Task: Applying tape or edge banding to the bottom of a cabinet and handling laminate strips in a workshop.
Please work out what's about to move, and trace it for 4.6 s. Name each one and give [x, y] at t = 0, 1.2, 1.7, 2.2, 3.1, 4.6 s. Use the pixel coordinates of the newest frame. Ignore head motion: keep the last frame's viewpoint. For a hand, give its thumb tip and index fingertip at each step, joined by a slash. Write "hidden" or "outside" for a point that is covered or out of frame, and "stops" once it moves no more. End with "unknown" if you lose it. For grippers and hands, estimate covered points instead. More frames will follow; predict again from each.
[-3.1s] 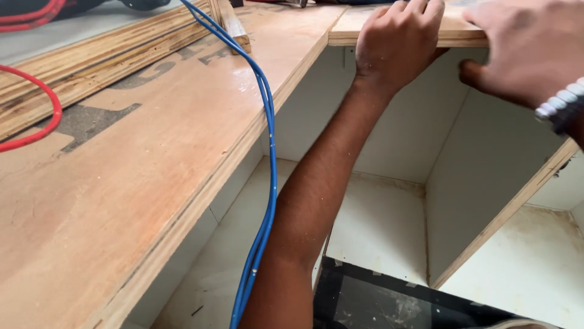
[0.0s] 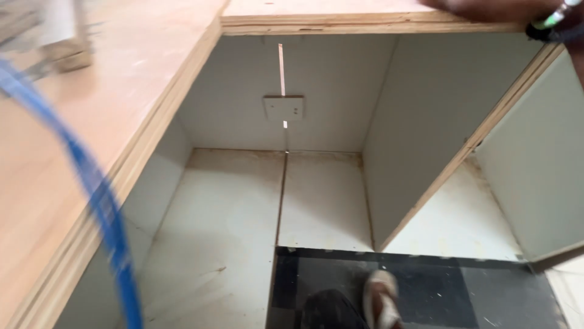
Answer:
masking tape roll: hidden [448, 31] [438, 39] [448, 62] [496, 52] [452, 129]

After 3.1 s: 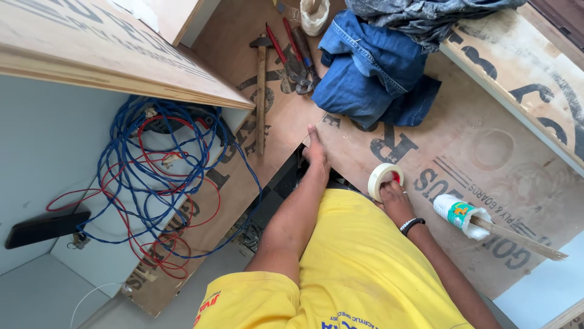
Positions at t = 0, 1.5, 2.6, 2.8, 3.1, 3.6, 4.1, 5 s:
masking tape roll: [386, 182] [382, 174] [405, 222] [391, 234] [385, 250] [377, 259] [369, 279] [388, 313]
left hand: [311, 123]/[317, 138] [313, 123]/[318, 137] [291, 182]/[289, 178] [277, 187]/[276, 184] [270, 187]/[269, 188] [269, 187]/[268, 192] [269, 189]/[267, 192] [348, 279]/[347, 270]
right hand: [374, 202]/[378, 188] [373, 193]/[373, 184] [383, 225]/[389, 218] [373, 238]/[377, 231] [368, 252]/[374, 245] [361, 260]/[368, 257] [356, 281]/[360, 276] [392, 325]/[390, 313]

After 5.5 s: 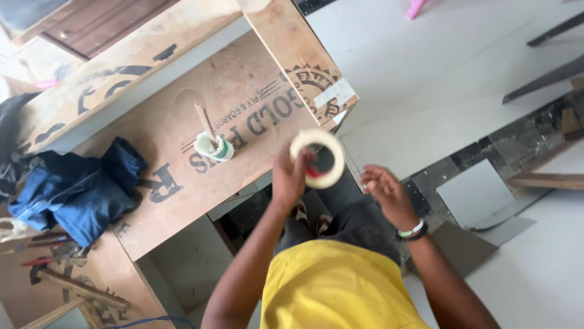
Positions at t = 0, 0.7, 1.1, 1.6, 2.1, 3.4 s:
masking tape roll: [317, 159] [319, 84] [308, 89] [299, 117] [291, 139] [17, 25]
left hand: [304, 152]/[303, 142] [316, 54]/[282, 45] [312, 48]/[273, 48] unknown
right hand: [369, 189]/[363, 172] [474, 101]/[468, 102] outside [426, 3]/[417, 7] outside [20, 6]/[40, 28]

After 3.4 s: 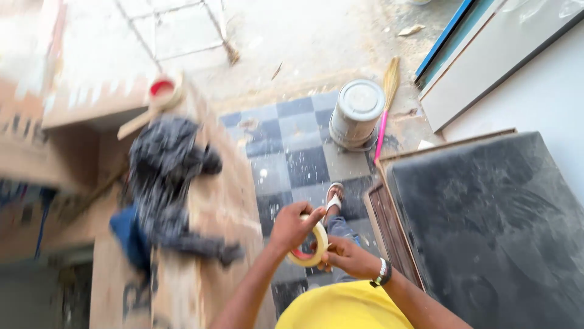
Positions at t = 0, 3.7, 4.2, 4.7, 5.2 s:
masking tape roll: [307, 242] outside outside outside hidden
left hand: [326, 214]/[313, 219] outside outside outside outside

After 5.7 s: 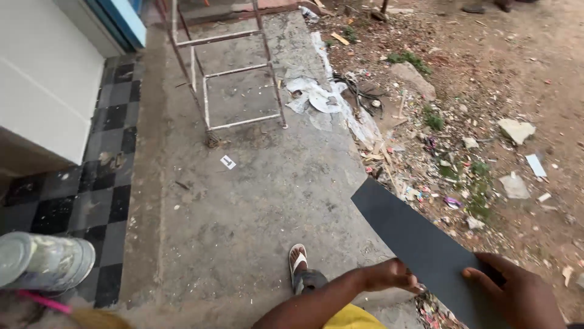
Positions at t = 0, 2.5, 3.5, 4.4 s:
grey laminate strip: [433, 259] outside outside outside
left hand: [412, 274]/[422, 265] outside outside outside
right hand: [472, 272]/[486, 258] [56, 114]/[66, 119] outside outside

